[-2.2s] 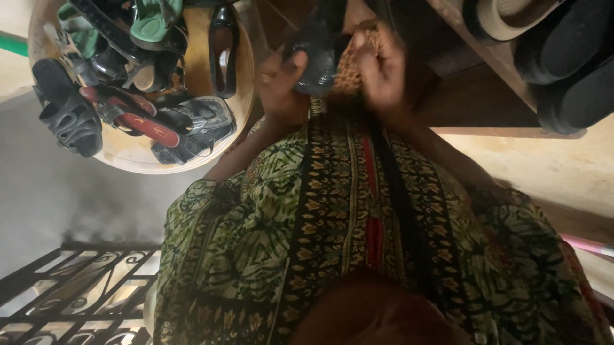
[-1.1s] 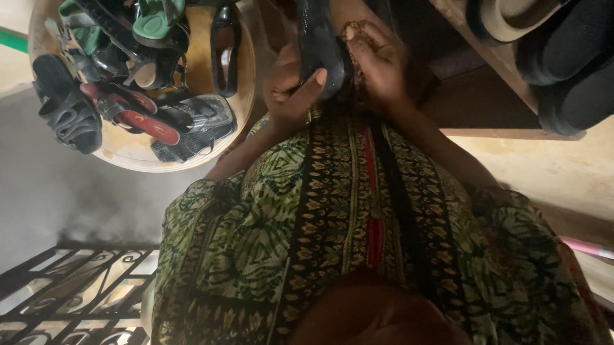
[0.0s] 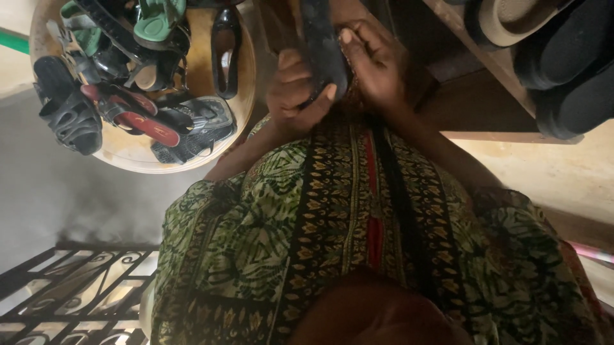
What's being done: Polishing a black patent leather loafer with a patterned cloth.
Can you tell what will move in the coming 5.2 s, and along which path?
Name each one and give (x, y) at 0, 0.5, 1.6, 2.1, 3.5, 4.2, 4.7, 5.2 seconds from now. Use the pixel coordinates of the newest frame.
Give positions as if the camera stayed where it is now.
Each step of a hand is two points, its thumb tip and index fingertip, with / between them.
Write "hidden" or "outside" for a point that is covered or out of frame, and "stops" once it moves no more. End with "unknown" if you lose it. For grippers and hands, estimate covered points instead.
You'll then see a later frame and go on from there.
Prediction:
black low-heeled loafer: (322, 43) (327, 46) (317, 32) (322, 39) (324, 38) (314, 36) (324, 41) (311, 45)
orange-brown patterned cloth: (351, 75) (367, 82) (346, 48) (353, 38) (361, 74) (364, 51) (363, 63) (358, 58)
left hand: (331, 89)/(317, 101) (328, 90)/(324, 93) (286, 53)/(313, 39) (308, 71)/(325, 58) (300, 69)/(317, 68) (321, 85)/(324, 82) (335, 101)/(332, 91) (326, 99)/(320, 101)
right hand: (347, 38)/(338, 33) (349, 53)/(351, 25) (363, 46)/(372, 33) (353, 34)/(359, 37) (360, 51)/(364, 45) (357, 55)/(365, 32) (373, 25)/(362, 40) (374, 53)/(371, 24)

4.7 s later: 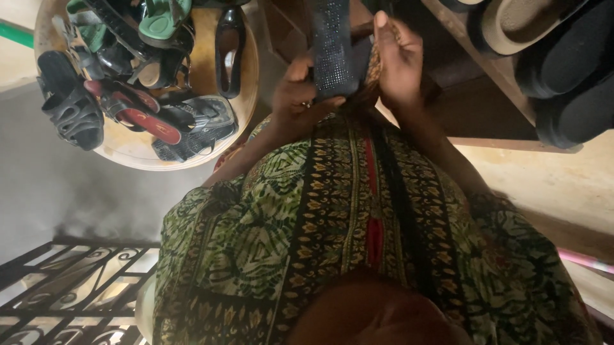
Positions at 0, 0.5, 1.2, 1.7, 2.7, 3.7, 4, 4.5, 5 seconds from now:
black low-heeled loafer: (334, 43) (321, 47) (322, 32) (318, 48) (322, 43) (330, 42) (340, 38) (335, 38) (337, 54)
orange-brown patterned cloth: (370, 67) (368, 61) (339, 74) (362, 36) (368, 50) (379, 51) (335, 84) (361, 56) (383, 33)
left hand: (342, 103)/(339, 93) (334, 100)/(328, 102) (337, 109)/(324, 102) (338, 107)/(332, 103) (337, 100)/(332, 94) (346, 109)/(338, 99) (331, 110)/(330, 98) (327, 106)/(329, 97) (316, 108)/(326, 97)
right hand: (382, 30)/(371, 44) (384, 56)/(382, 27) (332, 80)/(323, 73) (345, 23)/(335, 11) (352, 39)/(348, 28) (378, 15)/(386, 7) (326, 86)/(334, 84) (366, 24)/(363, 19) (380, 24)/(374, 23)

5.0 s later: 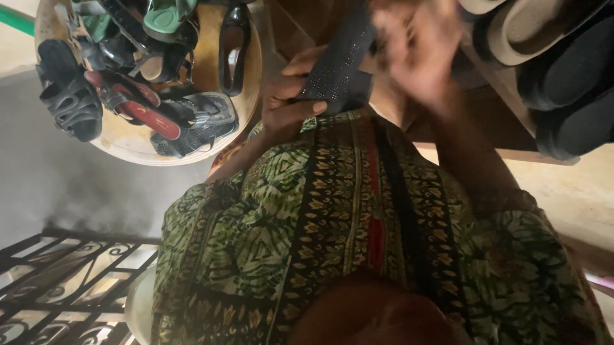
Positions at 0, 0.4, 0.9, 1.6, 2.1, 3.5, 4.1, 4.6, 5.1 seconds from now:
black low-heeled loafer: (347, 53) (349, 47) (348, 43) (350, 40) (358, 41) (339, 46) (337, 43) (352, 46) (349, 48)
orange-brown patterned cloth: (393, 34) (397, 26) (372, 76) hidden hidden hidden hidden (406, 23) (387, 60)
left hand: (324, 106)/(334, 95) (314, 104)/(323, 92) (310, 101)/(321, 80) (318, 106)/(326, 97) (334, 115)/(335, 106) (345, 103)/(340, 99) (336, 95)/(340, 99) (337, 115)/(337, 107) (322, 113)/(331, 99)
right hand: (391, 24)/(385, 23) (393, 35)/(388, 27) (371, 74)/(364, 61) (358, 74)/(353, 65) (403, 19)/(399, 4) (354, 38)/(354, 31) (343, 53)/(343, 50) (386, 21)/(379, 16) (391, 21)/(382, 18)

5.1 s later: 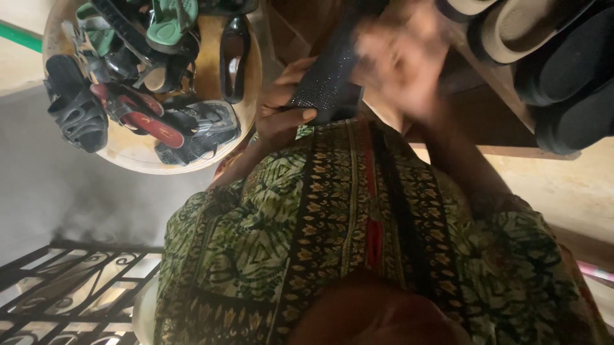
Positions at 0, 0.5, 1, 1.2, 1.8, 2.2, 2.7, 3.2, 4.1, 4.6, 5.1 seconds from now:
black low-heeled loafer: (338, 56) (332, 59) (332, 56) (328, 53) (339, 54) (342, 53) (334, 61) (328, 62) (325, 64) (335, 47) (335, 30)
orange-brown patterned cloth: (376, 65) (353, 74) (367, 78) (363, 75) (395, 51) (398, 47) (400, 37) (389, 41) (368, 62) (387, 28) (352, 94)
left hand: (315, 119)/(323, 106) (291, 108)/(305, 95) (278, 99)/(296, 86) (275, 93)/(299, 79) (278, 101)/(289, 90) (270, 108)/(287, 98) (255, 115)/(263, 108) (259, 118)/(262, 121) (289, 123)/(294, 111) (300, 125)/(298, 118) (308, 114)/(304, 115)
right hand: (378, 28)/(368, 26) (351, 69)/(347, 70) (370, 41)/(371, 38) (366, 57)/(365, 50) (429, 7)/outside (432, 1)/outside outside (399, 4)/(398, 8) (359, 47)/(352, 43) (392, 5)/outside (335, 57)/(340, 31)

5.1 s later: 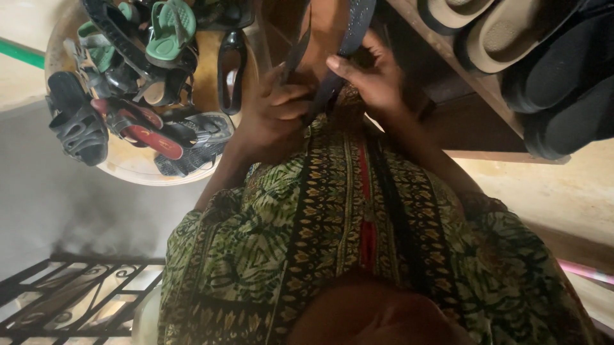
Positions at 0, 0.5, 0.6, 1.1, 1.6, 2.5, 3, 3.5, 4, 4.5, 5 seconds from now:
black low-heeled loafer: (331, 40) (352, 38) (360, 39) (369, 31) (341, 32) (337, 49) (340, 54) (350, 49) (356, 49) (359, 45) (367, 44)
orange-brown patterned cloth: (349, 101) (352, 97) (358, 93) (383, 71) (368, 76) (387, 75) (400, 73) (415, 78) (406, 66) (407, 66) (396, 72)
left hand: (307, 121)/(303, 122) (321, 128)/(301, 124) (328, 129)/(314, 116) (343, 80)/(345, 40) (306, 50)/(311, 64) (324, 84)/(335, 84) (345, 104)/(357, 73) (333, 100)/(348, 72) (332, 90)/(364, 69) (295, 60)/(341, 88) (305, 58)/(361, 64)
right hand: (332, 65)/(336, 41) (348, 62)/(356, 44) (355, 58)/(363, 36) (344, 65)/(369, 40) (337, 83)/(354, 56) (380, 73)/(406, 32) (394, 65)/(424, 29) (406, 68)/(438, 54) (401, 69)/(403, 68) (417, 56)/(415, 53) (390, 74)/(393, 72)

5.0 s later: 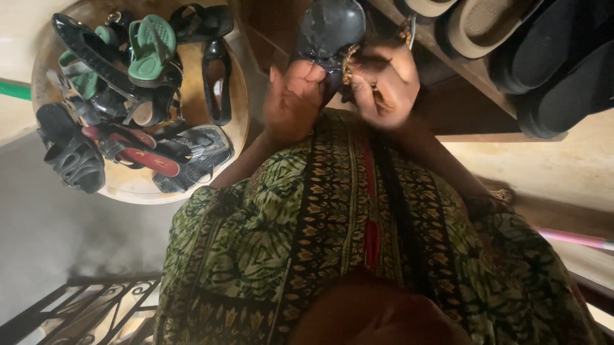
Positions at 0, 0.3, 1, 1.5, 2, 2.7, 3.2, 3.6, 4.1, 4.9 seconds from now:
black low-heeled loafer: (329, 43) (337, 49) (341, 55) (329, 53) (337, 60) (324, 56) (329, 47) (336, 50) (333, 44) (342, 57)
orange-brown patterned cloth: (360, 67) (374, 58) (381, 68) (370, 77) (372, 76) (348, 71) (353, 70) (365, 56) (351, 68) (385, 57)
left hand: (271, 65)/(327, 64) (284, 67)/(325, 82) (295, 84)/(327, 73) (280, 65)/(331, 58) (314, 71)/(331, 75) (301, 61)/(330, 58) (314, 78)/(326, 93) (317, 77)/(335, 81) (306, 85)/(310, 99) (322, 104)/(316, 109)
right hand: (354, 69)/(357, 67) (373, 44)/(380, 44) (376, 43)/(388, 44) (360, 62)/(370, 63) (364, 60)/(376, 59) (341, 77)/(348, 78) (344, 73)/(352, 71) (355, 58)/(367, 58) (346, 76)/(355, 75) (374, 29)/(391, 22)

